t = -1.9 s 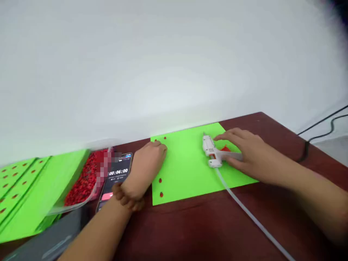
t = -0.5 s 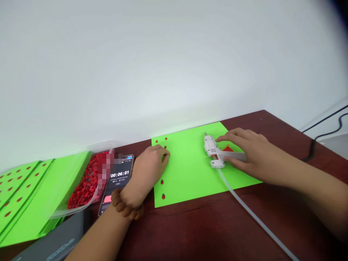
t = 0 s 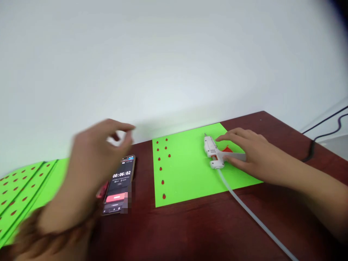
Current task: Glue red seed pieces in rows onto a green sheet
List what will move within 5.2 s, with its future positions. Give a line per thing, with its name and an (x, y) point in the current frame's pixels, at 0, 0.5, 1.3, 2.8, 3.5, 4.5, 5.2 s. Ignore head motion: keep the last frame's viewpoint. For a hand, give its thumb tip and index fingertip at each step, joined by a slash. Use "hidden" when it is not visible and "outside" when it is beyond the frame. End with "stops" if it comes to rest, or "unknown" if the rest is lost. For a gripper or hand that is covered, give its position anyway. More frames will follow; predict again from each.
left hand: (129, 135)/(129, 133) (95, 171)/(95, 176) (165, 166)/(169, 166) (164, 162)/(169, 160) (162, 163)/(166, 164) (168, 167)/(171, 168) (166, 168)/(170, 169)

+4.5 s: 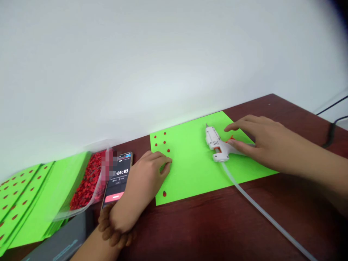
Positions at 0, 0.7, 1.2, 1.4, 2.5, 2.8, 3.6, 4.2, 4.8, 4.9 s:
left hand: (167, 163)/(171, 164) (165, 165)/(170, 165) (64, 139)/(64, 142) (78, 168)/(76, 176) (160, 166)/(159, 174) (162, 168)/(167, 167) (167, 171)/(173, 173) (165, 168)/(170, 168) (171, 168)/(170, 170) (171, 169)/(171, 171)

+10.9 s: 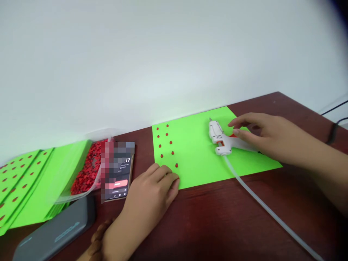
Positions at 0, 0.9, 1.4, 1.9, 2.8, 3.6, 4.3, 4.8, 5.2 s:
white hot glue gun: (220, 138) (220, 138) (220, 138) (219, 136) (199, 114) (198, 115) (196, 117) (204, 118) (205, 121)
left hand: (176, 180)/(178, 182) (177, 185)/(179, 185) (156, 170)/(161, 164) (156, 175)/(165, 167) (161, 177)/(165, 169) (160, 178)/(166, 170) (159, 178)/(165, 169) stops

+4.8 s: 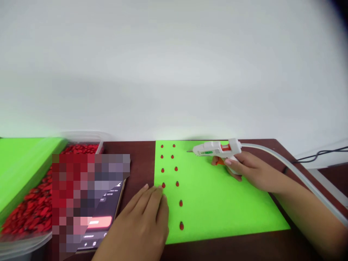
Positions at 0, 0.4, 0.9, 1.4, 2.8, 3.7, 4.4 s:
white hot glue gun: (219, 149) (218, 152) (217, 153) (217, 152) (223, 159) (225, 166) (225, 166)
right hand: (223, 160)/(216, 166) (222, 161)/(218, 169) (221, 162)/(219, 171) (220, 162)/(222, 172) (226, 172)/(223, 178) (230, 179)/(229, 187) (229, 178)/(227, 184)

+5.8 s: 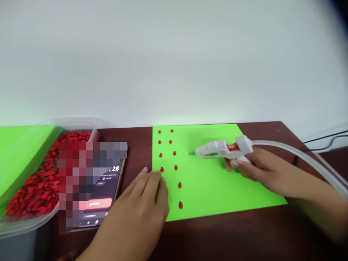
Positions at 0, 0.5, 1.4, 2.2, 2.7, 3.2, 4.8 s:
white hot glue gun: (225, 150) (233, 156) (228, 163) (229, 167) (239, 168) (237, 179) (279, 183)
left hand: (156, 198)/(165, 186) (160, 196)/(164, 191) (161, 198)/(165, 193) (161, 199)/(164, 196) (162, 197)/(163, 198) (161, 198)/(164, 197) (162, 195)/(165, 195)
right hand: (230, 162)/(229, 167) (237, 171)/(228, 177) (235, 177)/(228, 179) (234, 180)/(235, 185) (245, 185)/(239, 188) (244, 193)/(242, 199) (280, 202)/(266, 192)

